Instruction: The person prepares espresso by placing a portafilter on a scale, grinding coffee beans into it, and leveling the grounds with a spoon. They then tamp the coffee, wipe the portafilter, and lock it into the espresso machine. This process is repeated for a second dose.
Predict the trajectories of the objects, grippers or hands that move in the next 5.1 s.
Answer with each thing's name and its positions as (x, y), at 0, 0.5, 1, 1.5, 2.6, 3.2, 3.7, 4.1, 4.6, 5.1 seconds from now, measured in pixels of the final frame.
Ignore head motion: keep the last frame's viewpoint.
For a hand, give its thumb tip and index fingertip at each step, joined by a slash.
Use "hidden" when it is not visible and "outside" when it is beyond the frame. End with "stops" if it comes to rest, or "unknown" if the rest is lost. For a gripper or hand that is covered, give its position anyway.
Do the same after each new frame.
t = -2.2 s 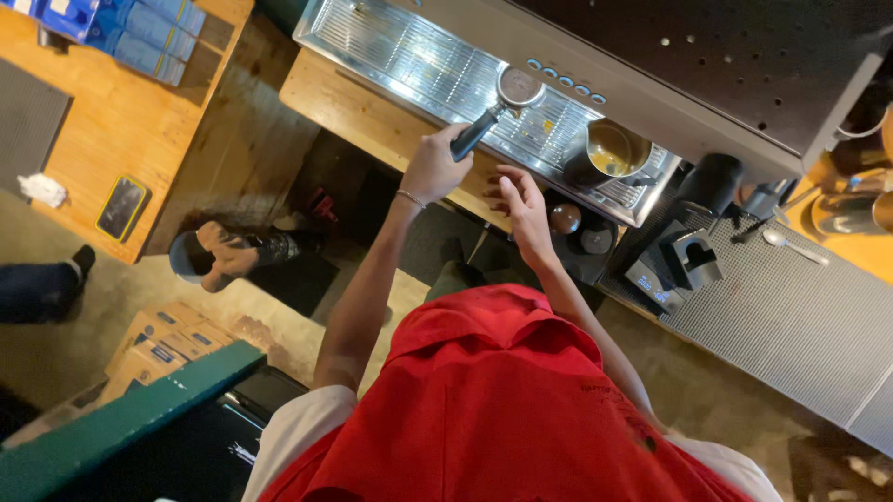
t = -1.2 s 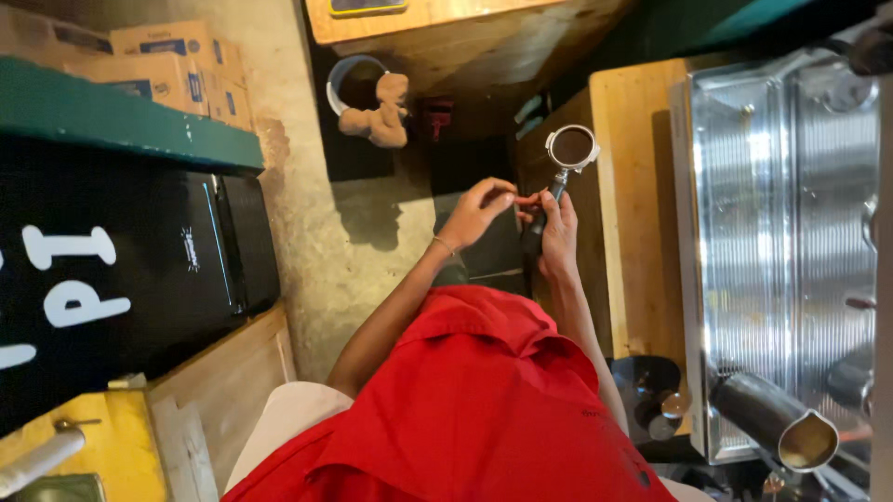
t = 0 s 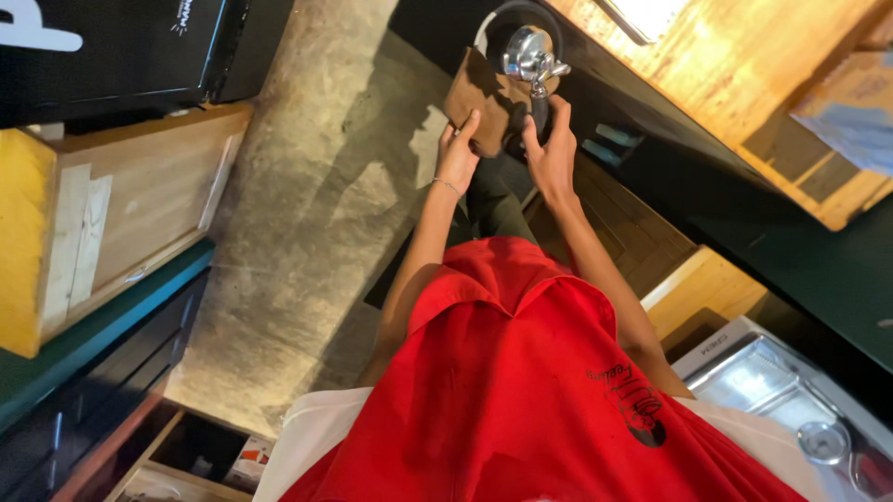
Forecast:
portafilter with black handle: (534, 75) (521, 76) (520, 72) (529, 99) (523, 85) (549, 97) (543, 94) (546, 95) (551, 80) (517, 92)
brown cleaning cloth: (481, 102) (484, 93) (479, 89) (509, 73) (490, 99) (520, 89) (518, 95) (515, 106) (511, 76) (507, 86)
left hand: (482, 109)/(471, 105) (471, 87)/(474, 95) (467, 88)/(471, 103) (507, 118)/(497, 88) (503, 29)/(495, 55) (512, 94)/(522, 82) (523, 47)/(531, 51) (517, 81)/(522, 68) (506, 45)/(495, 35) (475, 64)/(476, 51)
right hand: (532, 118)/(547, 99) (515, 107)/(529, 112) (518, 99)/(521, 117) (542, 107)/(527, 137) (526, 114)/(533, 140) (558, 97)/(536, 136) (536, 120)/(533, 147) (547, 115)/(531, 151) (539, 120)/(560, 126) (514, 124)/(532, 127)

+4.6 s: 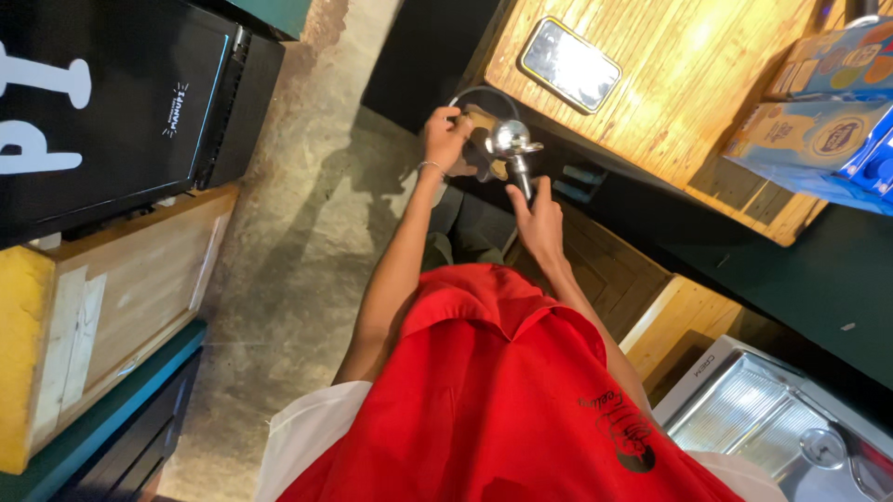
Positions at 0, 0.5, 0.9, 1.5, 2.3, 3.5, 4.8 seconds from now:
portafilter with black handle: (515, 153) (486, 164) (496, 185) (506, 164) (670, 351) (715, 431) outside
left hand: (471, 123)/(460, 115) (446, 142)/(445, 131) (491, 156)/(466, 119) (481, 198)/(495, 164) (622, 330)/(636, 327) (675, 454)/(679, 450) outside
right hand: (510, 188)/(529, 190) (488, 191)/(504, 191) (509, 195)/(493, 212) (517, 197)/(511, 207) (655, 385)/(649, 378) (706, 452)/(710, 465) outside

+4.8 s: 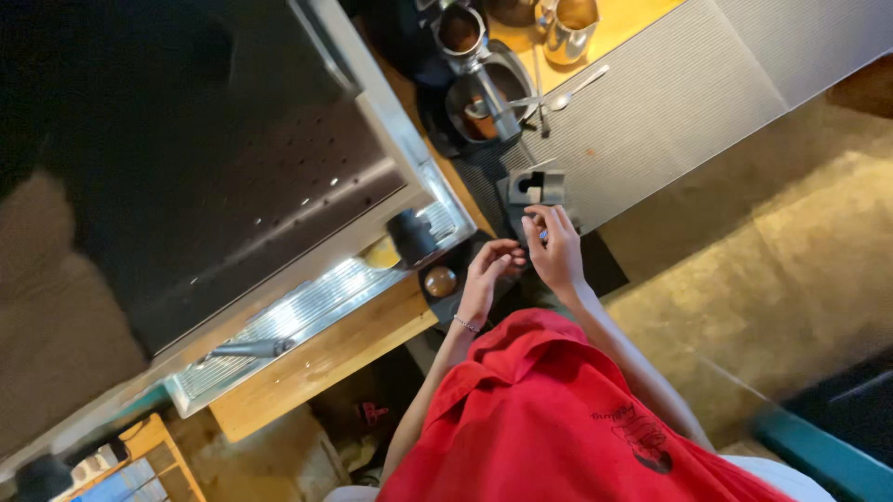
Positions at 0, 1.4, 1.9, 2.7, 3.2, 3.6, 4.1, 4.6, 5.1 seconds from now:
portafilter with black handle: (472, 63) (534, 109) (551, 186) stops
large metal spoon: (505, 106) (505, 106) (505, 106) (505, 106) (505, 106) (494, 103) (499, 86) (504, 99) (510, 101)
metal dosing ring: (459, 29) (528, 93) (535, 178) (526, 183) stops
left hand: (508, 256)/(516, 243) (503, 170)/(504, 159) (495, 202)/(494, 178) (495, 176)/(503, 162) (485, 177)/(492, 166) (475, 170)/(484, 160) stops
right hand: (526, 219)/(527, 211) (538, 140)/(546, 157) (565, 200)/(583, 204) (565, 167)/(572, 166) (546, 145)/(550, 149) (525, 95)/(524, 92) (519, 78)/(507, 81) (523, 84)/(511, 90) (530, 87)/(518, 92)

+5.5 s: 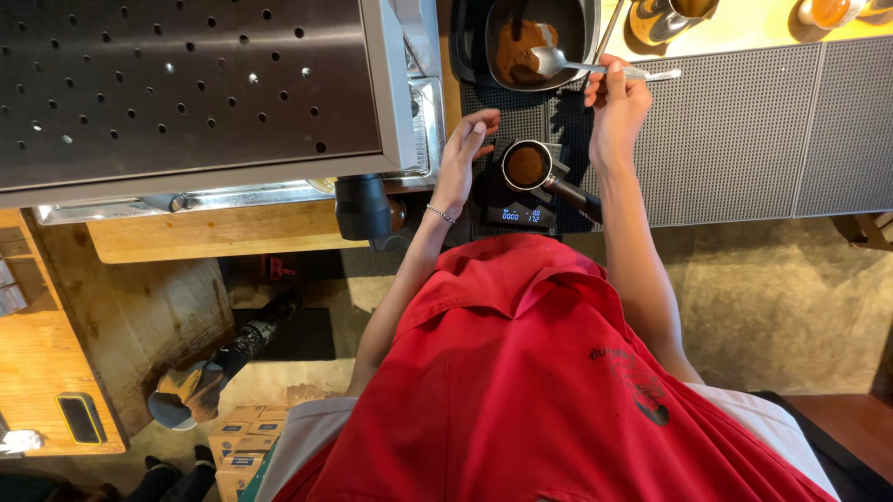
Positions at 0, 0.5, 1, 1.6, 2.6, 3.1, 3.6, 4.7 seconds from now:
portafilter with black handle: (546, 179) (546, 179) (546, 179) (546, 179) (547, 176) (554, 175) (416, 272) (397, 273)
large metal spoon: (575, 64) (557, 158) (574, 137) (567, 68) (552, 66) (552, 66) hidden hidden
metal dosing ring: (526, 165) (526, 165) (526, 165) (526, 165) (527, 164) (541, 161) (408, 258) (405, 264)
left hand: (480, 124)/(497, 113) (484, 124)/(498, 114) (486, 123)/(502, 113) (487, 117)/(503, 107) (485, 142)/(497, 129) (466, 209)/(470, 191) (382, 285)/(383, 274) (396, 285)/(410, 302)
right hand: (615, 64)/(597, 62) (600, 159)/(582, 165) (616, 138)/(592, 143) (608, 81)/(584, 73) (565, 185)/(583, 169) (555, 202)/(570, 194) (414, 297)/(421, 302) (393, 282)/(401, 244)

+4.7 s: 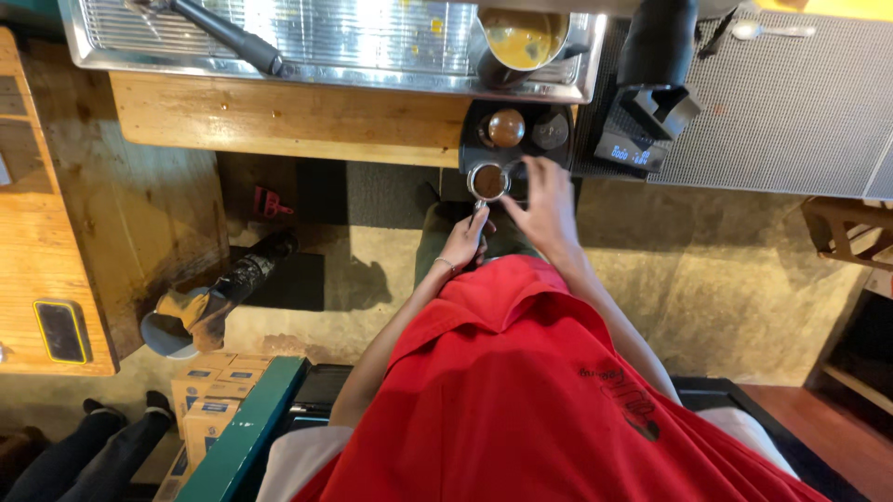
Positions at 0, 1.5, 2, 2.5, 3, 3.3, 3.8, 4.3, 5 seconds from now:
portafilter with black handle: (483, 199) (477, 206) (481, 205) (480, 207) (483, 199) (481, 198) (476, 204) (477, 204) (473, 217)
metal dosing ring: (523, 181) (568, 163) stops
round dark coffee distributor: (550, 130) (486, 184) (490, 179) (485, 182) (546, 131) stops
wooden-handled tamper: (505, 127) (505, 127) (505, 127) (505, 127) (505, 127) (505, 127) (489, 169) (480, 184) (479, 179)
right hand: (501, 200)/(523, 158) (485, 208)/(470, 169) (499, 161)/(524, 172) (484, 206)/(479, 169) (529, 154)/(537, 112) (521, 153)/(528, 106) (487, 186)/(481, 148) (473, 201)/(473, 169) (453, 173)/(471, 180)

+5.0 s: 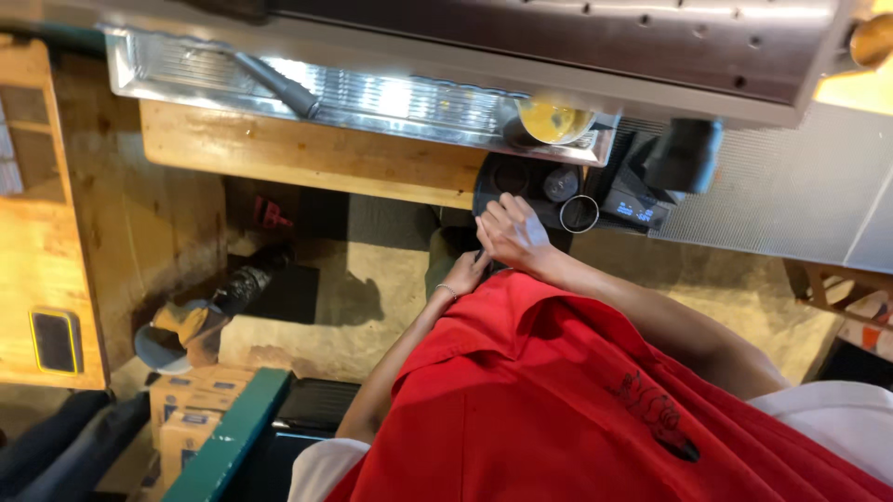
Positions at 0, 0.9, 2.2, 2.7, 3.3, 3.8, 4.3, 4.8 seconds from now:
portafilter with black handle: (484, 255) (492, 237) (385, 251) (417, 184) (398, 117) (368, 74) (419, 124) (418, 128)
wooden-handled tamper: (501, 230) (526, 198) (517, 191) stops
left hand: (493, 247)/(491, 270) (499, 261)/(494, 271) (360, 277)/(353, 279) (384, 203)/(388, 233) (366, 196)/(387, 198) (374, 187)/(397, 185) (401, 169)/(421, 169) (465, 153)/(464, 121)
right hand: (476, 221)/(492, 229) (518, 208)/(515, 193) (393, 290)/(377, 240) (376, 222)/(381, 197) (408, 93)/(408, 82) (403, 51)/(408, 42) (457, 79)/(416, 83) (551, 156)/(534, 160)

